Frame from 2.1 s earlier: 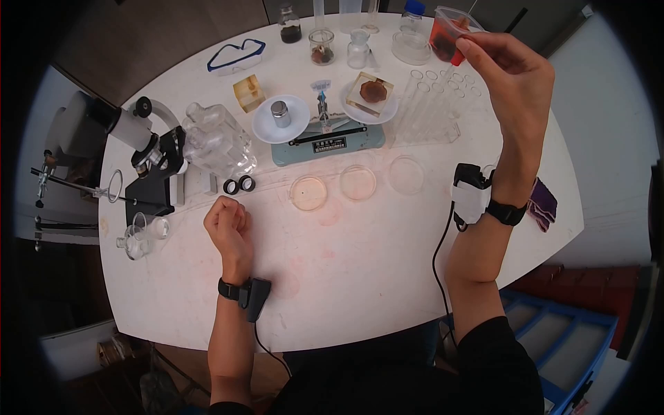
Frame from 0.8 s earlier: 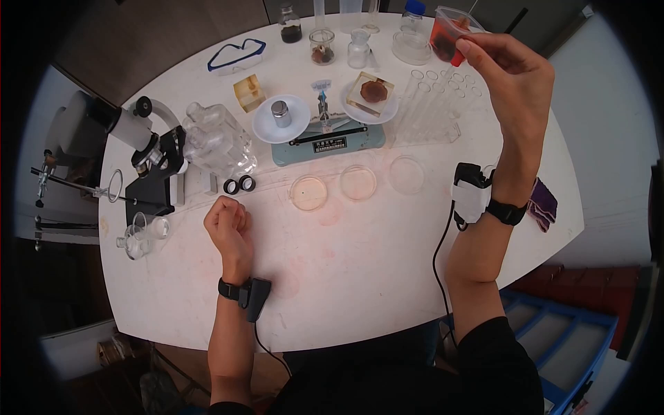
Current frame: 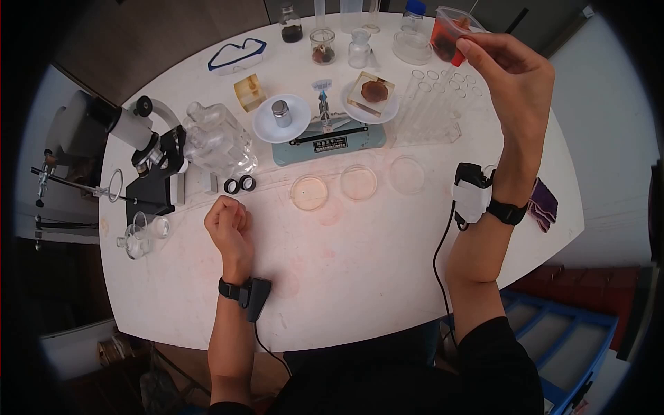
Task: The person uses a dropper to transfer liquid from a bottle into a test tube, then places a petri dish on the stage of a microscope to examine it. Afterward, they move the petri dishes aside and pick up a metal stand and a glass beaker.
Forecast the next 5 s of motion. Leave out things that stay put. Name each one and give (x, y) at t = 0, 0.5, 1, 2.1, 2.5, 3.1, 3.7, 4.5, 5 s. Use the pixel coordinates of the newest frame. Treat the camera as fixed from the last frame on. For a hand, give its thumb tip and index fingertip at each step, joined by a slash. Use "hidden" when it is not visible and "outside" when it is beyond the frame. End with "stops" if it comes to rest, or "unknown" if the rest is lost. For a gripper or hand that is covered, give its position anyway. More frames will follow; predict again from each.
glass dropper with red bulb: (452, 67) (453, 68) (454, 66) (467, 54) (469, 55) (472, 55) (468, 55) hidden hidden
right hand: (463, 44)/(466, 35) (464, 43)/(466, 36) (464, 42)/(467, 35) (488, 31)/(489, 26) unknown

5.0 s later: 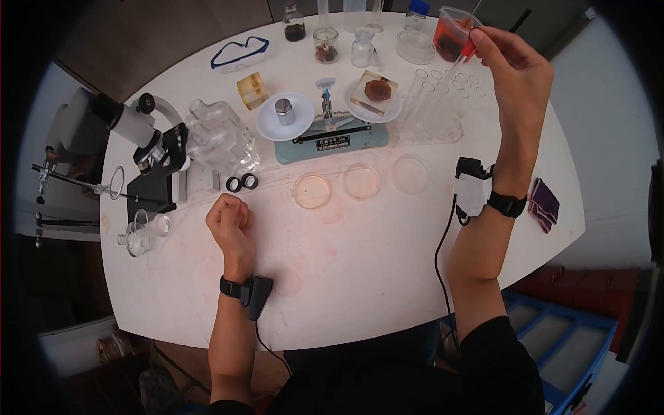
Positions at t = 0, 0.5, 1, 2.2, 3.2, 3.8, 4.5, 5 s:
glass dropper with red bulb: hidden hidden (453, 65) (451, 68) hidden (469, 58) (470, 58) (474, 59)

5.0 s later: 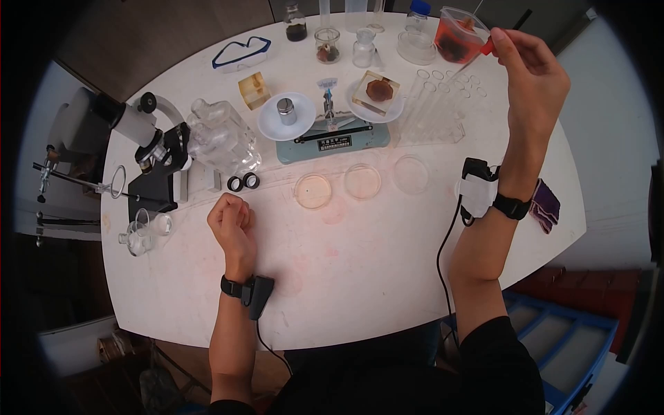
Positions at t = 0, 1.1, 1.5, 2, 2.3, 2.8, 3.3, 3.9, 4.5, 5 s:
glass dropper with red bulb: (474, 59) (475, 59) (476, 58) (476, 59) (476, 58) (471, 59) (463, 61) (449, 69) (447, 73) (447, 75)

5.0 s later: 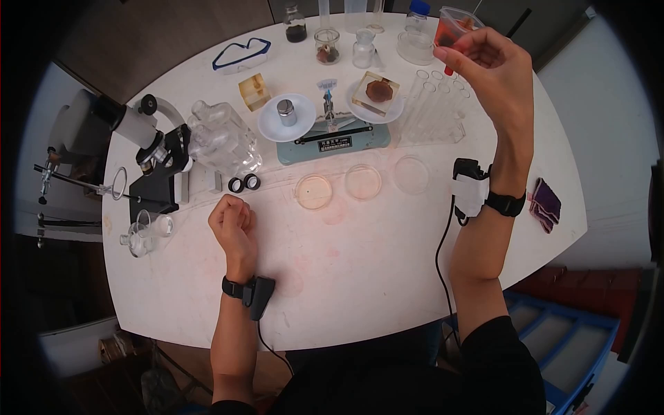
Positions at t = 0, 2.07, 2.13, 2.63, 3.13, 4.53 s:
right hand: (437, 53)/(454, 50) (456, 53)/(451, 45) (457, 52)/(450, 44) (464, 54)/(453, 41) (467, 53)/(455, 36) (468, 54)/(459, 29)

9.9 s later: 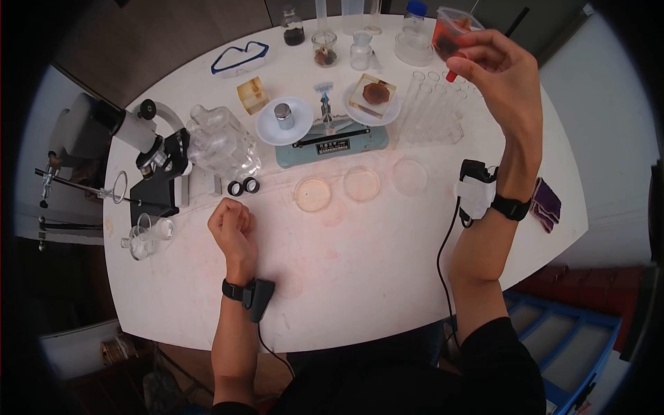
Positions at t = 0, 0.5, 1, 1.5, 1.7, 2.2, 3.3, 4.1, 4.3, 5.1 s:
right hand: (447, 61)/(459, 44) (453, 56)/(460, 41) (450, 60)/(458, 43) (448, 61)/(458, 41) (447, 60)/(455, 44) (445, 63)/(456, 61) (437, 57)/(454, 61) (438, 56)/(454, 60) (436, 59)/(453, 64) (437, 62)/(465, 74)

